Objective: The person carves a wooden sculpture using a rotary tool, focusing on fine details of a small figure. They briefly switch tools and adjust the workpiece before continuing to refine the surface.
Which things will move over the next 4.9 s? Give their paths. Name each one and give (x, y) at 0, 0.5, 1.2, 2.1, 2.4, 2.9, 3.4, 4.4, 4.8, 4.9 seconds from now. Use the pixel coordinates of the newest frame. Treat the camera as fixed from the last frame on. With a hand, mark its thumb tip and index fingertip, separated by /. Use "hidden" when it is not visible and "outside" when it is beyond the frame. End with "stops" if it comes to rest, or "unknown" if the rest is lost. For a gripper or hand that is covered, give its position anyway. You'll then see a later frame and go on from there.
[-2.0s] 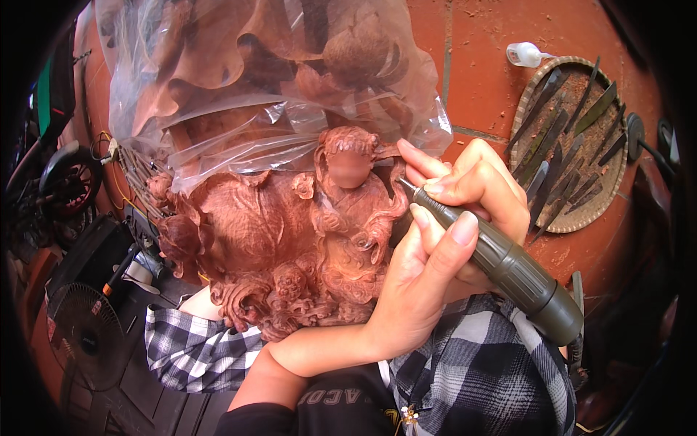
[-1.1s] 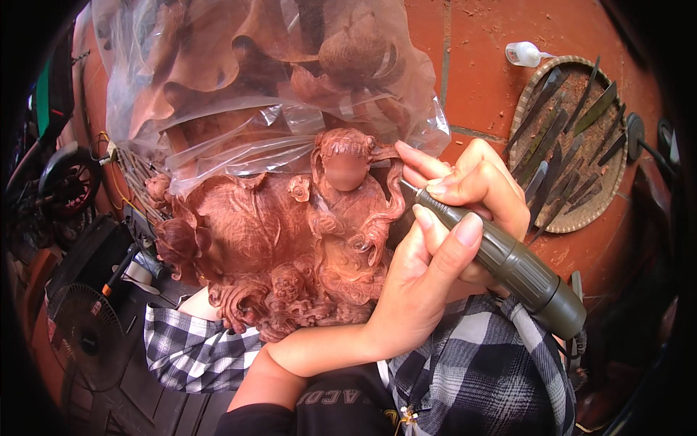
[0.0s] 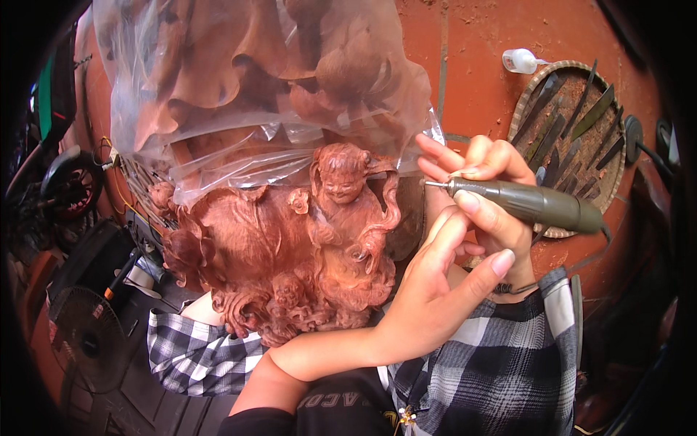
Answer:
olive green rotary carving tool: (523, 202) (500, 187) (501, 188) (498, 185) (499, 186) (498, 184) (496, 187) (497, 181) stops
left hand: (501, 251)/(493, 208) (473, 230)/(470, 197) (469, 232)/(474, 211) (462, 225)/(473, 201) (466, 234)/(468, 205) (465, 231)/(466, 197) (459, 225)/(465, 199) (469, 230)/(467, 197) stops
right hand: (457, 199)/(473, 182) (428, 201)/(439, 183) (430, 202)/(437, 189) (427, 197)/(438, 183) (432, 196)/(440, 182) (431, 192)/(440, 182) (426, 197)/(433, 182) (435, 189)/(447, 181) (427, 194)/(439, 182) (431, 192)/(444, 181)

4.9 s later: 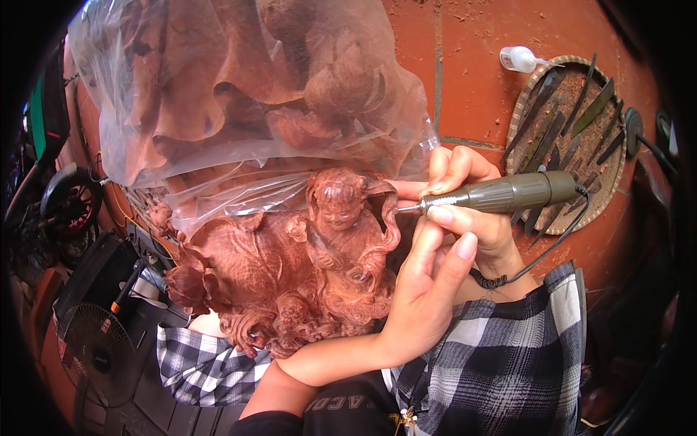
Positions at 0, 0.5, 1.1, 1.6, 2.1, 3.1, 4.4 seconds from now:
olive green rotary carving tool: (498, 194) (497, 197) (499, 196) (500, 201) (501, 197) (538, 235) (504, 291)
left hand: (469, 243)/(466, 204) (469, 245)/(465, 203) (469, 250)/(470, 214) (468, 241)/(469, 208) (461, 240)/(466, 207) (488, 274)/(492, 227) (457, 273)/(465, 242)
right hand: (431, 207)/(445, 194) (429, 209)/(441, 196) (435, 214)/(438, 199) (428, 211)/(438, 198) (433, 213)/(439, 198) (473, 230)/(483, 213) (427, 266)/(438, 248)

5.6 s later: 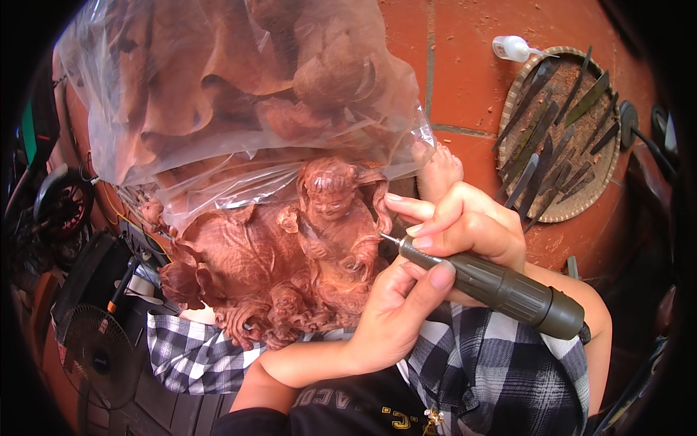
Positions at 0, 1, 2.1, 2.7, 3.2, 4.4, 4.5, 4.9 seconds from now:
left hand: (440, 268)/(453, 224) (446, 271)/(455, 222) (445, 270)/(453, 221) (446, 260)/(453, 216) (434, 271)/(447, 225) (443, 259)/(450, 217) (443, 253)/(448, 213) (444, 266)/(455, 223)
right hand: (405, 265)/(424, 248) (408, 267)/(427, 246) (414, 268)/(423, 241) (413, 259)/(424, 232) (401, 272)/(415, 248) (416, 256)/(426, 233) (415, 254)/(425, 228) (415, 267)/(424, 238)

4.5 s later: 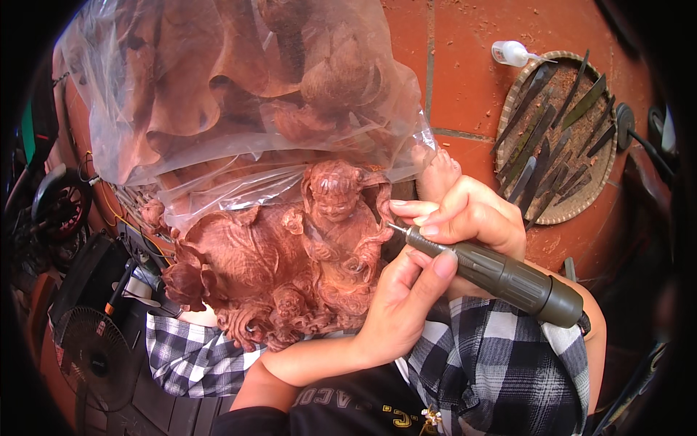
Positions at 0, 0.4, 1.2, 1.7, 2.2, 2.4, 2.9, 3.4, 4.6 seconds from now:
olive green rotary carving tool: (493, 274) (493, 279) (495, 280) (503, 289) (497, 285) (494, 284) (485, 288) (495, 287) (509, 240)
left hand: (442, 255)/(447, 216) (444, 267)/(454, 225) (443, 266)/(452, 225) (453, 277)/(474, 257) (448, 271)/(468, 247) (444, 270)/(461, 242) (434, 273)/(451, 234) (442, 276)/(462, 244) (474, 236)/(484, 222)
right hand: (415, 256)/(425, 230) (415, 269)/(424, 240) (415, 268)/(429, 242) (420, 269)/(439, 250) (409, 266)/(430, 245) (404, 268)/(427, 246) (396, 274)/(416, 249) (406, 273)/(427, 248) (429, 208)/(447, 194)

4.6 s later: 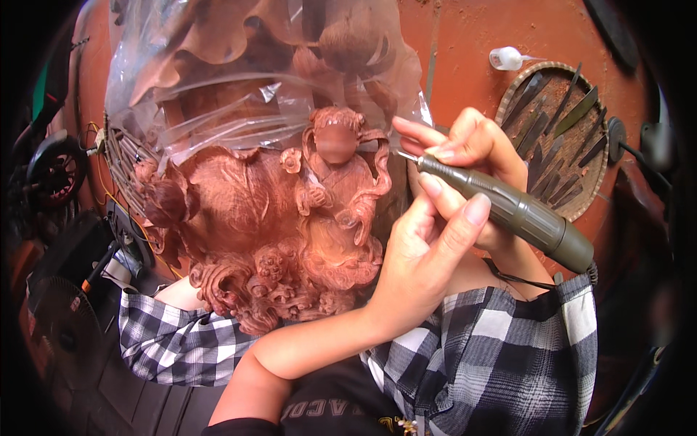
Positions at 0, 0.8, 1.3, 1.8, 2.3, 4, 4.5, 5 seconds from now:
olive green rotary carving tool: (509, 207) (488, 184) (484, 180) (488, 180) (489, 180) (486, 181) (488, 173) (488, 174)
left hand: (475, 197)/(483, 192) (455, 167)/(469, 169) (448, 161)/(462, 159) (457, 166)/(466, 162) (456, 164)/(468, 158) (447, 163)/(462, 159) (453, 160)/(466, 155) (449, 162)/(464, 153)
right hand: (429, 177)/(447, 162) (413, 153)/(427, 144) (403, 156)/(421, 143) (411, 148)/(431, 140) (410, 147)/(430, 139) (404, 154)/(421, 141) stops

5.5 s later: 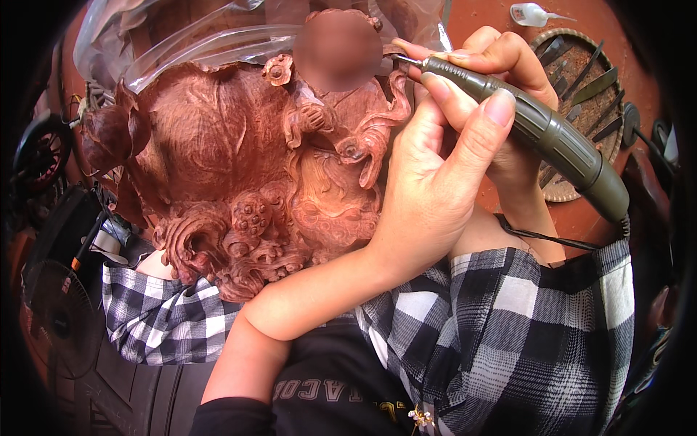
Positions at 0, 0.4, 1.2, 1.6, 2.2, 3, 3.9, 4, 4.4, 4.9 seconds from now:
left hand: (493, 95)/(503, 96) (491, 99)/(500, 96) (493, 98)/(507, 98) (485, 99)/(499, 88) (493, 95)/(506, 91) (496, 98)/(508, 107) (500, 100)/(508, 114) (499, 104)/(508, 118) (494, 96)/(504, 101) (494, 96)/(505, 103)

